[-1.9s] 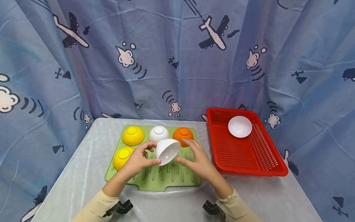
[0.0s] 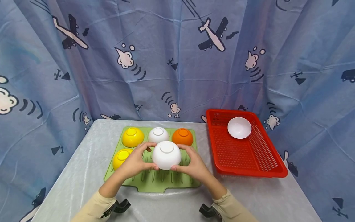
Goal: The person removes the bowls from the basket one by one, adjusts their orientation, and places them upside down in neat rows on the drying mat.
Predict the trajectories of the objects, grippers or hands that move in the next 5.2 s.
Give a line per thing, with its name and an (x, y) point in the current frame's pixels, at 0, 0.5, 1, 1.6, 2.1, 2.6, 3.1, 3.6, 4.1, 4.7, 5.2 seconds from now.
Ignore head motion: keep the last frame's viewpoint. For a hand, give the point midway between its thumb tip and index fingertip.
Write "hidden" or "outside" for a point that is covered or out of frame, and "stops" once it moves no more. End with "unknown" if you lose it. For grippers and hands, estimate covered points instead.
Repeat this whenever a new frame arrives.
white plastic bowl: (166, 155) (164, 157) (160, 158) (155, 158) (155, 160) stops
left hand: (164, 156) (163, 157) (159, 157) (155, 156) (154, 158) (154, 161) (160, 155) (162, 156) stops
right hand: (179, 156) (177, 158) (172, 160) (168, 159) (167, 161) (167, 163) (167, 163) (167, 162) (170, 160) (185, 151) (215, 132)

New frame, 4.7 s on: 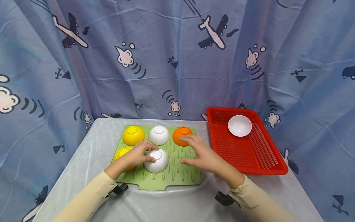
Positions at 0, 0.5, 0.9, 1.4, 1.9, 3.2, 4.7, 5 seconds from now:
white plastic bowl: (240, 126) (240, 126) (240, 126) (239, 126) (239, 126) (236, 126) (219, 125) (211, 131)
right hand: (186, 149) (216, 131) (230, 122) (240, 121) (244, 124) (243, 126) (224, 125) (216, 131)

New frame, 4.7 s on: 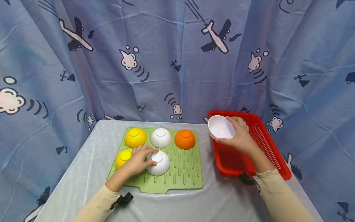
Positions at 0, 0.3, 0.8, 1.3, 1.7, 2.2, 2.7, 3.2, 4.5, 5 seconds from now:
white plastic bowl: (221, 128) (214, 134) (202, 145) (192, 156) (189, 161) (188, 161) (188, 160) (185, 162) (179, 159) (178, 158)
left hand: (164, 157) (164, 157) (164, 157) (164, 156) (164, 157) (164, 157) (170, 156) (178, 159) (176, 160) (178, 163)
right hand: (226, 129) (219, 134) (207, 146) (197, 157) (195, 161) (193, 161) (194, 160) (192, 162) (200, 152) (195, 157)

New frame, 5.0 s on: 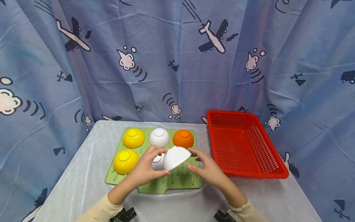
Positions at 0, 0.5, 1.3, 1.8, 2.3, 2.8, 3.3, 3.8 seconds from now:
white plastic bowl: (176, 158) (178, 160) (178, 160) (177, 160) (182, 159) (182, 158) (184, 159) (184, 161)
left hand: (176, 162) (177, 165) (175, 161) (175, 161) (179, 157) (180, 154) (182, 154) (182, 156)
right hand: (193, 156) (189, 160) (189, 160) (190, 160) (194, 161) (194, 160) (195, 160) (196, 163)

